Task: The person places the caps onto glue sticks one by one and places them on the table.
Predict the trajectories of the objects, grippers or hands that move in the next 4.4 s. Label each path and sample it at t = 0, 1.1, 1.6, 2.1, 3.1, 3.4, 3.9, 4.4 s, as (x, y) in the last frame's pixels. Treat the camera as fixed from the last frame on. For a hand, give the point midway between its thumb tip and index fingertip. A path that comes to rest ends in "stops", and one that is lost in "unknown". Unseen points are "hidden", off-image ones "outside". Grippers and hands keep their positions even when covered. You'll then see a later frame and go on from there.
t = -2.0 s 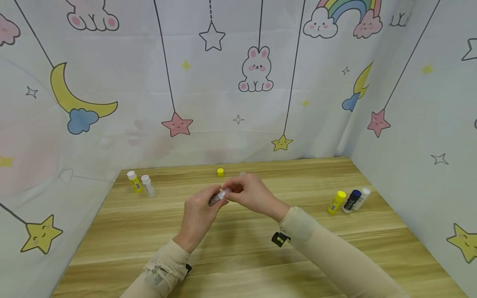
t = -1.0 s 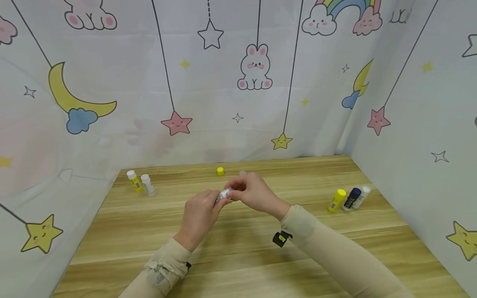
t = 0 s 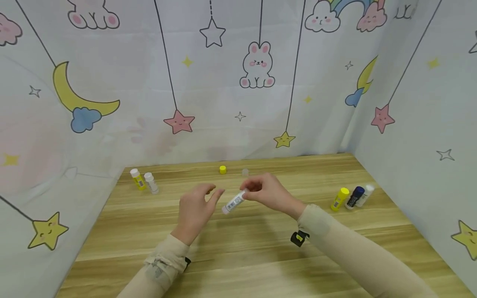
white glue stick: (234, 202) (265, 206) (280, 206) (296, 205) (317, 205) (320, 205) (326, 203) (326, 203)
left hand: (217, 189) (174, 176) (157, 176) (143, 178) (149, 179) stops
right hand: (238, 193) (266, 196) (279, 195) (293, 194) (311, 195) (315, 194) (319, 193) (320, 192)

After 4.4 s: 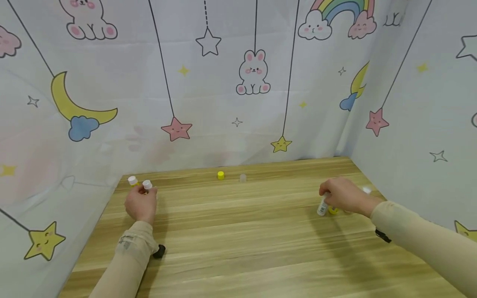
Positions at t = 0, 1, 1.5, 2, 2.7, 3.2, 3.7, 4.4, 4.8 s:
white glue stick: (148, 186) (147, 183) (152, 179) (160, 177) (166, 178) (181, 179) (186, 179) (190, 180) (189, 181)
left hand: (149, 186) (148, 182) (152, 177) (159, 174) (167, 175) (181, 176) (186, 177) (190, 178) (190, 179)
right hand: (317, 196) (303, 175) (282, 170) (267, 168) (252, 172) (241, 172) (238, 171) stops

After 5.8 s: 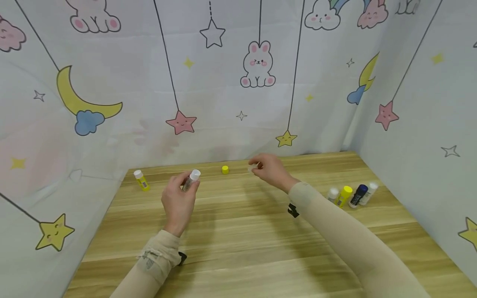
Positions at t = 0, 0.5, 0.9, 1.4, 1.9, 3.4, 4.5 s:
white glue stick: (192, 180) (196, 180) (198, 180) (205, 184) (210, 186) (217, 190) (220, 192)
clear glue stick cap: (251, 168) (247, 173) (241, 174) (234, 177) (230, 179) (226, 184) (225, 187)
left hand: (194, 176) (197, 176) (200, 177) (206, 181) (211, 184) (217, 189) (221, 191)
right hand: (246, 167) (242, 172) (236, 174) (230, 176) (226, 179) (222, 182) (222, 184)

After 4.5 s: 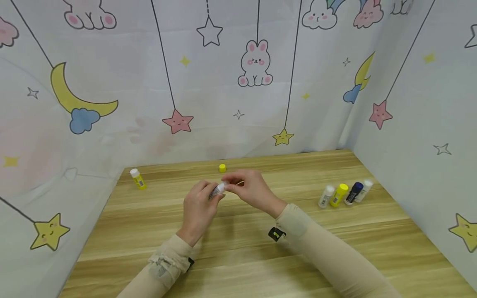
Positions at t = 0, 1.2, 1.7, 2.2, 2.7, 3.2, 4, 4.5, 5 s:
white glue stick: (218, 190) (238, 193) (263, 199) (281, 200) (292, 200) (298, 197) (306, 198) (310, 198) (310, 198)
yellow glue stick: (138, 180) (138, 180) (138, 180) (138, 180) hidden hidden (135, 175) (138, 172) (145, 169)
left hand: (218, 190) (211, 184) (185, 169) (161, 161) (140, 161) (135, 167) (134, 178) (136, 175) (144, 171)
right hand: (220, 183) (239, 190) (260, 195) (277, 196) (288, 197) (296, 195) (304, 194) (299, 188) (272, 177)

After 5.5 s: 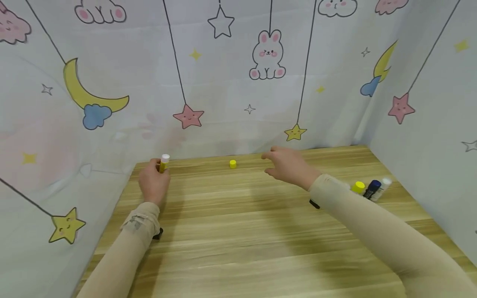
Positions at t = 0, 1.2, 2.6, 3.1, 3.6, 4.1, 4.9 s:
yellow glue stick: (164, 164) (215, 167) (217, 173) (220, 176) (222, 178) (224, 180) (227, 181)
yellow glue stick cap: (233, 164) hidden (243, 164) (241, 166) (235, 168) (235, 170) (233, 174)
left hand: (163, 164) (214, 167) (214, 175) (217, 177) (220, 179) (222, 180) (223, 181)
right hand: (260, 166) (224, 167) (237, 165) (235, 166) (232, 168) (231, 170) (230, 172)

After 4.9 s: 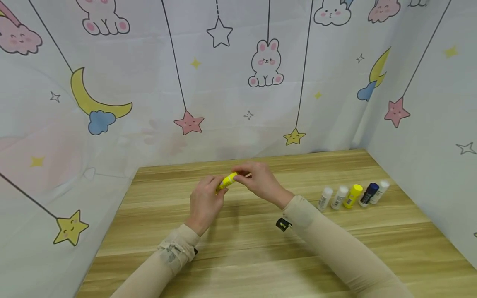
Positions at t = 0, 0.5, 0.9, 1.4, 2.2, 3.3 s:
yellow glue stick: (225, 183) (228, 183) (234, 184) (238, 186) (267, 195) (297, 200)
yellow glue stick cap: (233, 176) (234, 177) (239, 181) (244, 179) (274, 183) (301, 189)
left hand: (223, 184) (224, 187) (226, 190) (234, 188) stops
right hand: (229, 175) (229, 177) (233, 180) (238, 178) (265, 185) (291, 190)

